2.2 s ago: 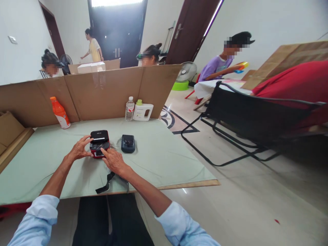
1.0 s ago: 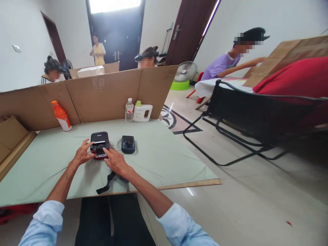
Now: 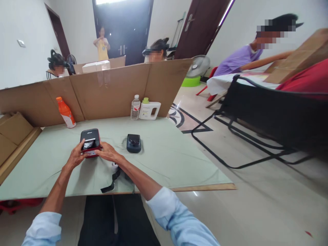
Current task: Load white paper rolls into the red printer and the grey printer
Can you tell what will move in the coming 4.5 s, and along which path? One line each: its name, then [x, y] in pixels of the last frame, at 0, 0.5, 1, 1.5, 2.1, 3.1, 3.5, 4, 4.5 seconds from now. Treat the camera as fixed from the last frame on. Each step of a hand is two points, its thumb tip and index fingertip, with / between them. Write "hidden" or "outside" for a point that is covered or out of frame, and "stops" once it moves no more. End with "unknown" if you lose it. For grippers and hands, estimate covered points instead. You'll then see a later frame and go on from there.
red printer with black lid: [90, 143] [70, 147] stops
small grey printer: [134, 143] [134, 143] [133, 143] [118, 140] [108, 145] stops
left hand: [89, 153]/[85, 140] [69, 157]/[65, 145] [117, 152]/[120, 144] [115, 151]/[114, 140] [106, 153]/[104, 143] [103, 149]/[104, 144] [104, 144]/[104, 146] [104, 145]/[102, 144] [104, 144]/[103, 142]
right hand: [95, 151]/[95, 148] [72, 157]/[76, 152] [138, 139]/[140, 138] [122, 141]/[122, 144] [114, 149]/[112, 145] [113, 153]/[113, 148] [113, 153]/[113, 147] [112, 152]/[113, 146] [112, 152]/[113, 145]

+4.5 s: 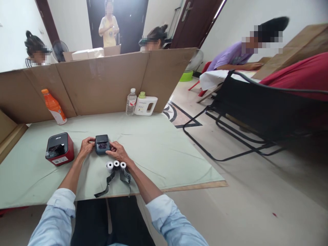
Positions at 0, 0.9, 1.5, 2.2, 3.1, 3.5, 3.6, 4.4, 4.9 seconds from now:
small grey printer: [102, 144] [102, 143] [102, 145] [112, 143] stops
white paper roll with black tail: [116, 165] [116, 165] [116, 165] [116, 165] [116, 165] [116, 165] [116, 165] [110, 148] [104, 136]
small black used roll core: hidden hidden hidden [132, 145] [128, 161] stops
left hand: [97, 143]/[96, 140] [98, 141]/[98, 135] [99, 137]/[97, 142] [125, 147]/[128, 148] [111, 166]/[118, 156] [105, 166]/[112, 160] [109, 165]/[117, 157] [108, 150]/[112, 145] [101, 137]/[104, 132]
right hand: [106, 152]/[106, 143] [104, 150]/[103, 142] [103, 142]/[103, 139] [135, 149]/[134, 150] [133, 182]/[130, 168] [131, 181]/[128, 169] [131, 181]/[128, 169] [120, 155]/[121, 144] [109, 142]/[106, 136]

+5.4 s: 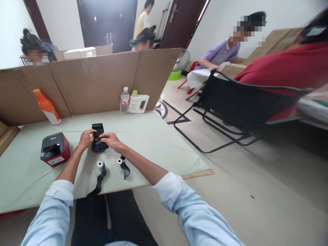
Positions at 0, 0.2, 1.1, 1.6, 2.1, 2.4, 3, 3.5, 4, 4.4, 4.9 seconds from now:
small grey printer: [98, 139] [98, 139] [98, 140] [98, 141] [98, 143] [98, 142] [99, 143] [99, 142] [119, 135] [123, 137] [122, 138]
left hand: [93, 137]/[97, 132] [94, 136]/[98, 132] [90, 137]/[90, 124] [93, 134]/[91, 124] [93, 150]/[96, 137] [96, 153]/[95, 137] [98, 152]/[96, 138] [97, 153]/[96, 137] [116, 146]/[117, 130] [109, 143]/[109, 130] [51, 155]/[47, 152]
right hand: [101, 140]/[98, 138] [101, 140]/[98, 138] [102, 149]/[98, 144] [103, 151]/[99, 147] [104, 152]/[100, 145] [103, 152]/[101, 142] [103, 152]/[103, 139] [101, 151]/[101, 143] [121, 142]/[121, 132] [124, 140]/[125, 130] [53, 159]/[55, 154]

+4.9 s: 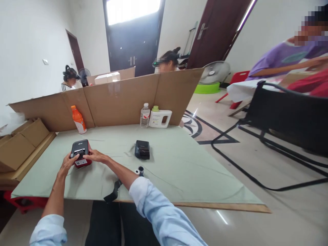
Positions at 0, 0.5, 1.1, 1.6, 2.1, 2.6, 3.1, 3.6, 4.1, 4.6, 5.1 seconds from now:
red printer with black lid: [81, 153] [112, 149] [117, 149] [117, 148] [117, 148] [117, 147] [117, 146] [119, 142] stops
nearly used-up roll with black strip: hidden hidden hidden hidden hidden hidden hidden [116, 145] [115, 138] [112, 134] [137, 151]
left hand: [80, 154]/[77, 152] [113, 158]/[109, 146] [111, 157]/[110, 148] [111, 157]/[111, 150] [112, 156]/[111, 151] [111, 156]/[111, 151] [112, 153]/[112, 146] [113, 144]/[115, 144] [116, 146]/[116, 140] [117, 143]/[116, 142] [130, 154]/[132, 156]
right hand: [82, 157]/[82, 154] [115, 154]/[114, 151] [122, 158]/[121, 150] unknown

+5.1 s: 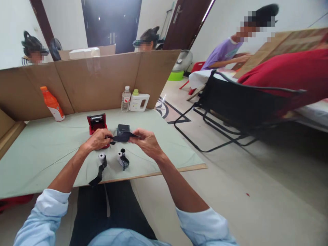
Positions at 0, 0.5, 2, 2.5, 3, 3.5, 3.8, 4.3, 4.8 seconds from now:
white paper roll with long black tail: [102, 159] [102, 159] [102, 160] [101, 156] [91, 150] [93, 131] [98, 134] [94, 138] [98, 134]
white paper roll with black tail: [120, 156] [120, 156] [109, 157] [108, 158] [108, 158] [108, 158] [108, 158] [108, 158] hidden
small black used roll core: [123, 151] hidden [111, 151] [110, 152] [110, 152] [110, 152] [110, 152] [110, 152] hidden
nearly used-up roll with black strip: [121, 137] [144, 155] [118, 153] [116, 153] [114, 158] stops
left hand: [112, 140]/[114, 141] [130, 150]/[133, 153] [105, 161]/[116, 149] [101, 160]/[106, 153] [92, 152]/[98, 150] [90, 131]/[92, 129] [94, 137]/[101, 133] [95, 145]/[99, 133] [96, 141]/[94, 120]
right hand: [128, 137]/[131, 138] [144, 158]/[147, 159] [114, 158]/[112, 150] [117, 156]/[115, 148] [106, 150]/[105, 142] [96, 140]/[98, 140] [99, 135]/[100, 132] [95, 145]/[95, 133] [102, 134]/[98, 141]

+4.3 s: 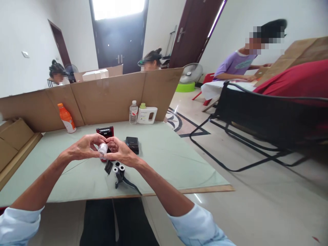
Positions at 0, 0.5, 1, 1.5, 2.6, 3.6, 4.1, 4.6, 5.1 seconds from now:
white paper roll with long black tail: [103, 149] [106, 145] [108, 150] [107, 153] [107, 168] [109, 161] [109, 154] [102, 142] [107, 141]
left hand: [104, 155]/[107, 144] [104, 152]/[103, 133] [107, 158]/[109, 134] [105, 159]/[111, 138] [105, 178]/[109, 155] [111, 175]/[107, 149] [106, 163]/[108, 154] [97, 145]/[102, 142] [101, 142]/[107, 139]
right hand: [103, 156]/[104, 144] [110, 145]/[107, 152] [112, 149]/[106, 153] [110, 150]/[109, 156] [110, 166]/[120, 175] [112, 158]/[119, 169] [111, 152]/[108, 158] [107, 161]/[108, 147] [111, 153]/[109, 151]

